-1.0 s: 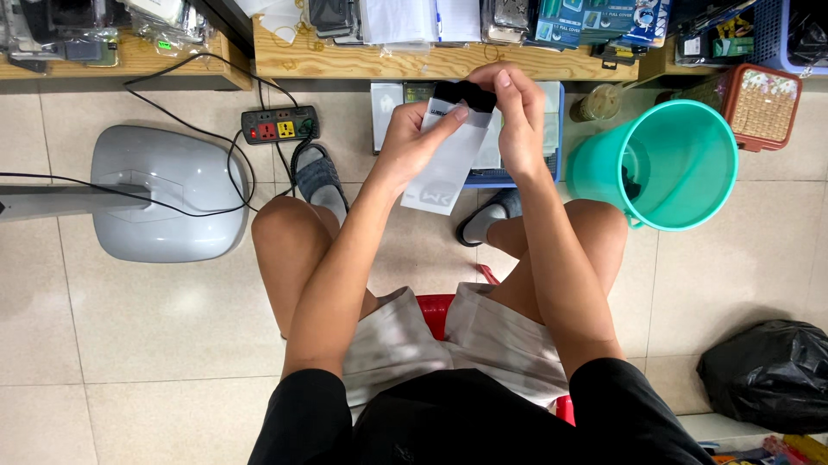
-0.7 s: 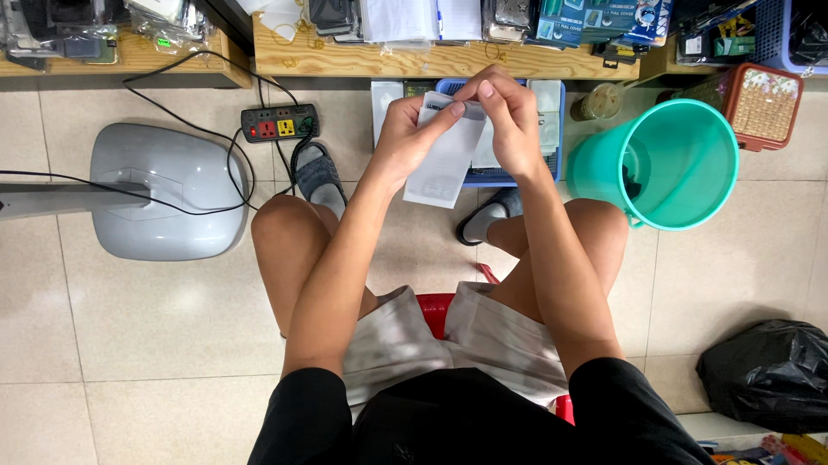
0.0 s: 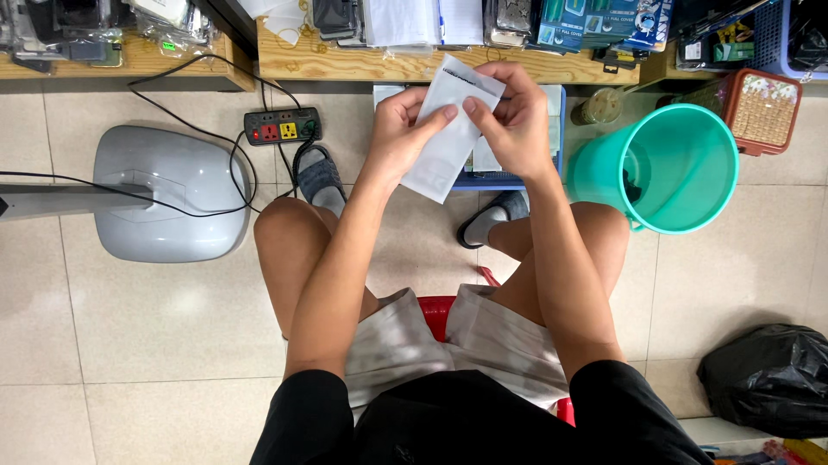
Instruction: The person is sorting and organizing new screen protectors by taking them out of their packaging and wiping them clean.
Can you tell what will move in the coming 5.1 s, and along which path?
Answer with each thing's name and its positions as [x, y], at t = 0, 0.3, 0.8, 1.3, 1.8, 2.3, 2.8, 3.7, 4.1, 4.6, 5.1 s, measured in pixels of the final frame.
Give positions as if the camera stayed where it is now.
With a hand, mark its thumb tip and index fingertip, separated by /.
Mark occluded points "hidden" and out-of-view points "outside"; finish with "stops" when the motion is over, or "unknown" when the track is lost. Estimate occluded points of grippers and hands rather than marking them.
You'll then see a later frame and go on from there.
screen protector in translucent white sleeve: [450, 129] [446, 132] [428, 99] [454, 102] [495, 130] [487, 121] [483, 132] stops
white screen protector sleeve: [386, 103] [386, 103] [386, 103] [386, 103] [386, 103] [386, 103] [386, 103] [386, 103] [382, 118] [386, 125] [365, 102]
left hand: [454, 109]/[452, 101] [454, 109]/[449, 100] [411, 76]/[399, 77] [406, 79]/[383, 70] [446, 104]/[423, 85] [489, 149]/[478, 135] [484, 152]/[478, 143] [499, 160]/[495, 150] [493, 157]/[491, 145] [492, 161]/[490, 148] [468, 131]/[461, 116]
right hand: [469, 98]/[479, 78] [465, 101]/[471, 88] [437, 116]/[461, 69] [442, 128]/[462, 102] [482, 154]/[502, 142] [464, 138]/[480, 128] [387, 159]/[376, 135] [390, 164]/[374, 144] [388, 155]/[397, 160] [396, 159]/[399, 166] [388, 137]/[389, 141]

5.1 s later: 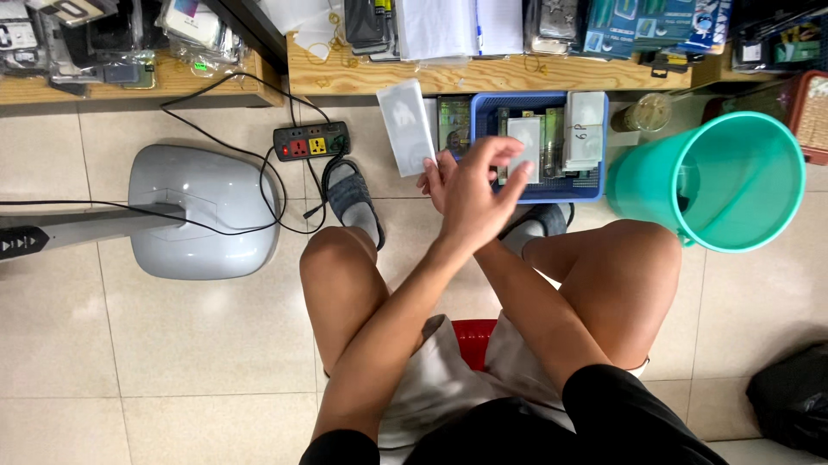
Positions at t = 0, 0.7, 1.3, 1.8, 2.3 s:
white screen protector sleeve: [408, 128] [450, 90] [668, 31] [697, 22] [625, 25]
white screen protector sleeve: hidden hidden [451, 133] [403, 150] [420, 125]
left hand: [531, 166]/[522, 149] [440, 98]/[447, 101] [452, 128]/[431, 107] [395, 147]/[386, 135] [426, 124]/[397, 107]
right hand: [428, 160]/[428, 163] [486, 140]/[470, 147] [674, 108]/[645, 109] [685, 114]/[658, 115] [635, 114]/[610, 120]

